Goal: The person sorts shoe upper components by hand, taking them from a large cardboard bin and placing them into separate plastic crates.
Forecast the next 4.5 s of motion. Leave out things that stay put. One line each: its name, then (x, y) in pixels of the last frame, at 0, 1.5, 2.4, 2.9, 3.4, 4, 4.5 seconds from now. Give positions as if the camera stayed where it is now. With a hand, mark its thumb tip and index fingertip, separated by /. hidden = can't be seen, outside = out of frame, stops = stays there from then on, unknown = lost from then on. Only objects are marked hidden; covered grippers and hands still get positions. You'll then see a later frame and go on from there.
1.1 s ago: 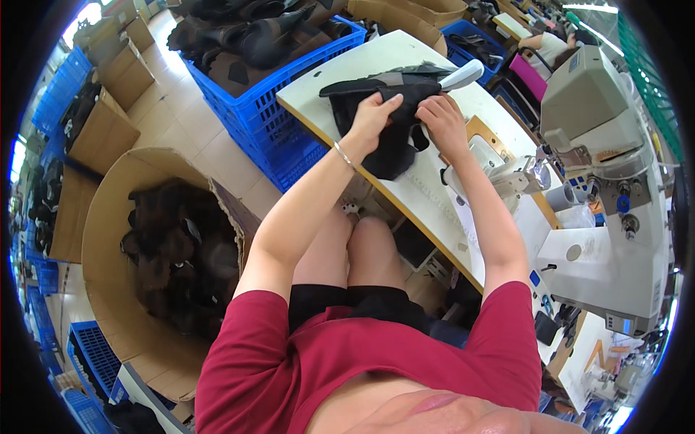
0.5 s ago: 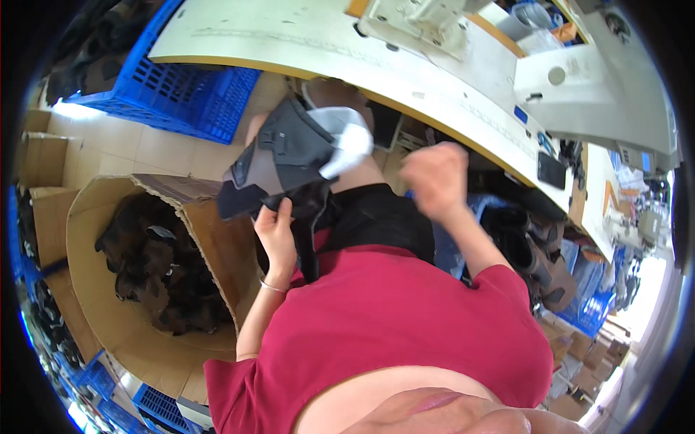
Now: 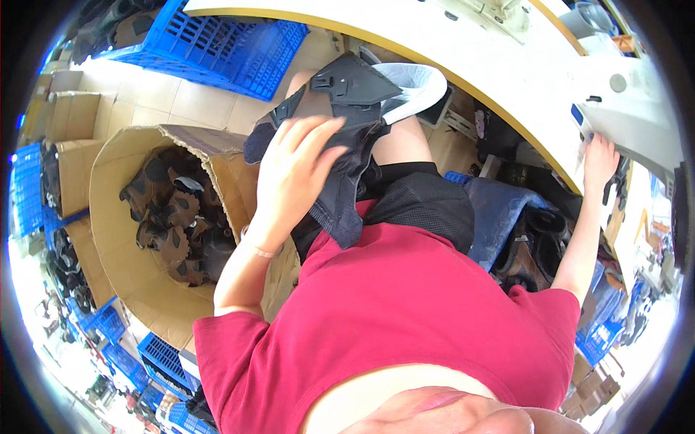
black and brown boot upper: (331, 119) (321, 110) (323, 124) (319, 127) (316, 130) (320, 124) (317, 122)
small blue-handled knife: hidden (400, 136) (583, 140) stops
left hand: (341, 153)/(341, 125) (368, 142)/(370, 141) (350, 149)/(350, 144) (338, 145)/(342, 139) (331, 143)/(331, 133) (320, 155)/(325, 139) (299, 149)/(295, 137)
right hand: (592, 144)/(596, 134) (398, 148)/(405, 131) (444, 136)/(446, 112) (366, 72)/(358, 40) (444, 146)/(443, 134) (370, 194)/(350, 181) (327, 152)/(336, 136)

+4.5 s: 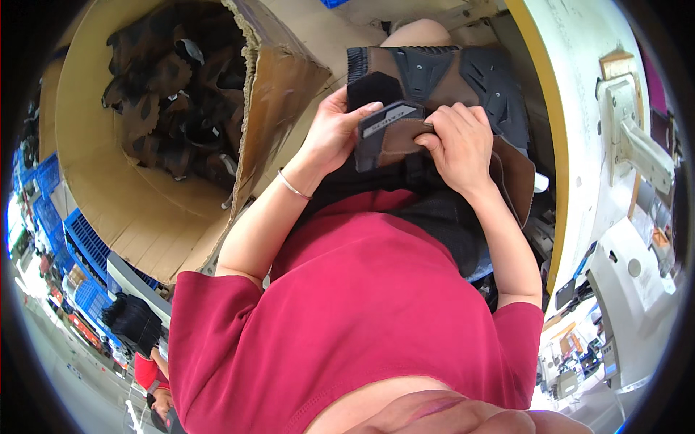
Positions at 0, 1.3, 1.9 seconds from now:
right hand: (415, 137)/(436, 128) (435, 120)/(457, 115) (583, 47)/(580, 57)

